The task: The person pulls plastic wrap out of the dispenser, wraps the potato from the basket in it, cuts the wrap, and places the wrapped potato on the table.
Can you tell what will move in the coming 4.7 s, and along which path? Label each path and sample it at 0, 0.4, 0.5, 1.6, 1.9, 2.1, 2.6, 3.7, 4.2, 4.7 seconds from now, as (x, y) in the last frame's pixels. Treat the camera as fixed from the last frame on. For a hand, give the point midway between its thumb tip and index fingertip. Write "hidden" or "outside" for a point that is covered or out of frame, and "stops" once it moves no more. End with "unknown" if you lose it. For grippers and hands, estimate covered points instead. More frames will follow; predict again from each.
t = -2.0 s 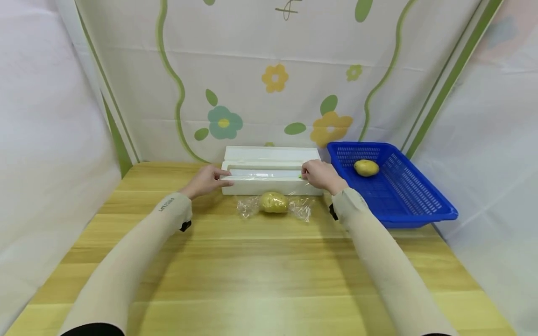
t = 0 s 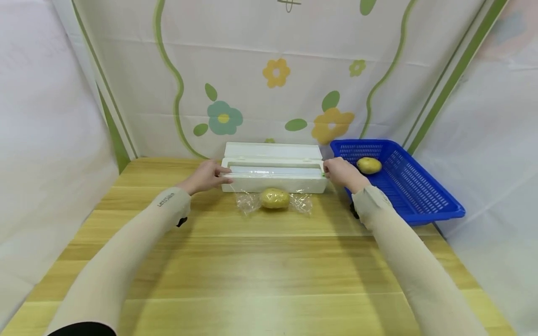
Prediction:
left hand: (231, 178) (232, 174) (232, 175) (234, 185) (235, 182) (234, 183) (232, 188) (241, 195) (237, 196) (240, 205)
right hand: (328, 175) (319, 180) (318, 181) (315, 189) (313, 190) (313, 189) (310, 204) (310, 212) (312, 217) (311, 218)

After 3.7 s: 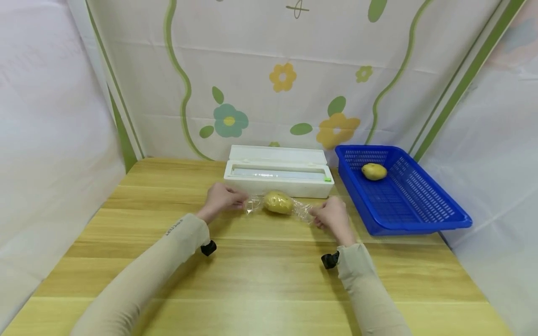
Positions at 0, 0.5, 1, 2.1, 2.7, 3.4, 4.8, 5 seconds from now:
sheet of clear plastic wrap: (279, 205) (279, 209) (279, 210) (280, 214) (281, 213) (281, 213) (286, 211) (286, 215)
left hand: (245, 197) (241, 199) (244, 207) (250, 216) (250, 220) (252, 217) (270, 204) (270, 203)
right hand: (314, 217) (315, 221) (315, 223) (314, 223) (312, 222) (312, 222) (287, 202) (283, 207)

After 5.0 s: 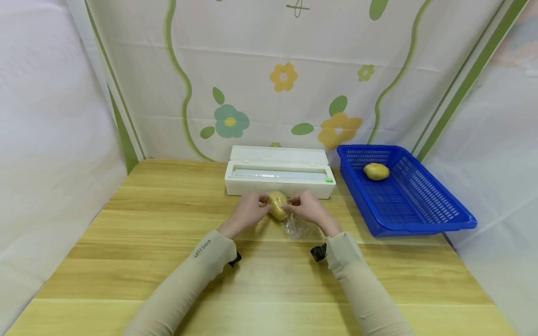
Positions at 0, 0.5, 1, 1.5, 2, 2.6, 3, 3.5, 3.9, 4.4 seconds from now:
yellow potato: (278, 205) (276, 211) (278, 221) (278, 222) (280, 220) (285, 219) (285, 219) (286, 219) stops
sheet of clear plastic wrap: (287, 216) (279, 228) (276, 237) (276, 238) (278, 238) (281, 234) (282, 234) (285, 235) (286, 233) (290, 229)
left hand: (271, 204) (273, 206) (276, 216) (276, 215) (274, 215) (273, 231) (275, 234) (279, 243) (283, 246) (286, 235)
right hand: (284, 208) (283, 216) (286, 225) (285, 225) (290, 223) (299, 231) (302, 232) (303, 239) stops

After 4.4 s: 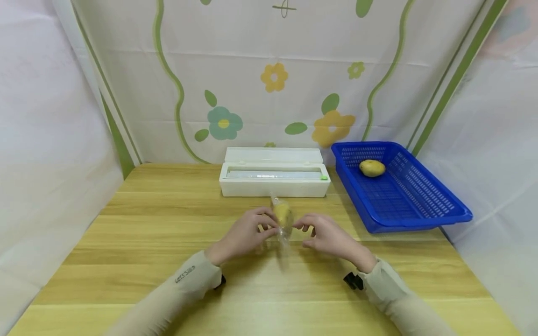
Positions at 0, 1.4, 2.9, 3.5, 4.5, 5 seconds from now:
yellow potato: (283, 217) (275, 220) (269, 224) stops
sheet of clear plastic wrap: (283, 228) (275, 222) (269, 222) stops
left hand: (279, 234) (276, 230) (267, 225) (265, 223) (268, 224) (269, 228)
right hand: (297, 239) (285, 234) (277, 225) (279, 225) (276, 226) (275, 229)

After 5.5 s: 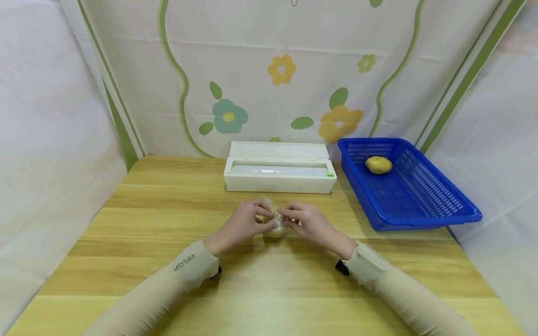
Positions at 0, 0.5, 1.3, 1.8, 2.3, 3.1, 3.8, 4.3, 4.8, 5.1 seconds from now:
sheet of clear plastic wrap: (274, 220) (274, 220) (274, 226) (276, 228) (273, 230) (268, 230) (270, 219) (267, 221) stops
left hand: (276, 224) (275, 224) (264, 213) (261, 212) (264, 233) (266, 236) (270, 221) (268, 223) (265, 221) (264, 220)
right hand: (280, 220) (277, 226) (273, 223) (279, 221) (275, 224) (273, 225) (272, 221) (272, 225) (268, 223) (268, 224)

